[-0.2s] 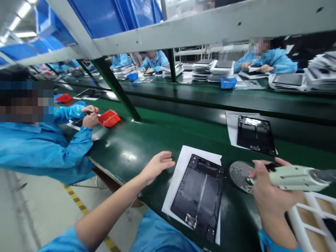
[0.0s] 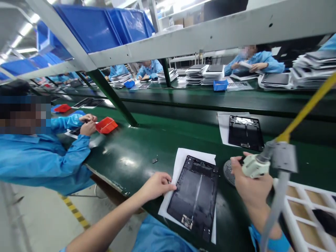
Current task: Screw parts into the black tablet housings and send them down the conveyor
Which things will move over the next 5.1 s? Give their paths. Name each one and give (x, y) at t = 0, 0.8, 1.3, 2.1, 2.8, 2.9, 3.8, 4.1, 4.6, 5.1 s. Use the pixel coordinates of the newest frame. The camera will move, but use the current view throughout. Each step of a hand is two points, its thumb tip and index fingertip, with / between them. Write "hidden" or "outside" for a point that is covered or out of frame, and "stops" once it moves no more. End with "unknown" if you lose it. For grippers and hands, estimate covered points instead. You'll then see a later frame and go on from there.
black tablet housing on white sheet: (194, 195) (179, 126) (188, 117) (177, 119) stops
black tablet housing on white sheet: (245, 132) (245, 132) (245, 132) (227, 127) (214, 151) (206, 166) (194, 195) stops
pale green electric screwdriver: (256, 166) (257, 168) (254, 166) (251, 162) (289, 167) (287, 167) (275, 170) (270, 167) (269, 167) (278, 170)
small black wired part: (155, 160) (155, 160) (155, 160) (155, 160) (155, 160) (155, 160) (157, 159) (157, 158) (171, 158) (213, 173)
left hand: (174, 187)/(169, 185) (168, 122)/(170, 117) (179, 121)/(179, 119) (212, 129)/(207, 123) (198, 155)/(199, 150) (191, 168)/(192, 160) (158, 161)/(158, 160) (156, 161)/(156, 159) (172, 161)/(172, 159) (216, 171)/(215, 174)
right hand: (232, 158)/(240, 155) (235, 160)/(242, 157) (235, 161)/(242, 155) (239, 158)/(243, 153) (263, 158)/(272, 157) unknown

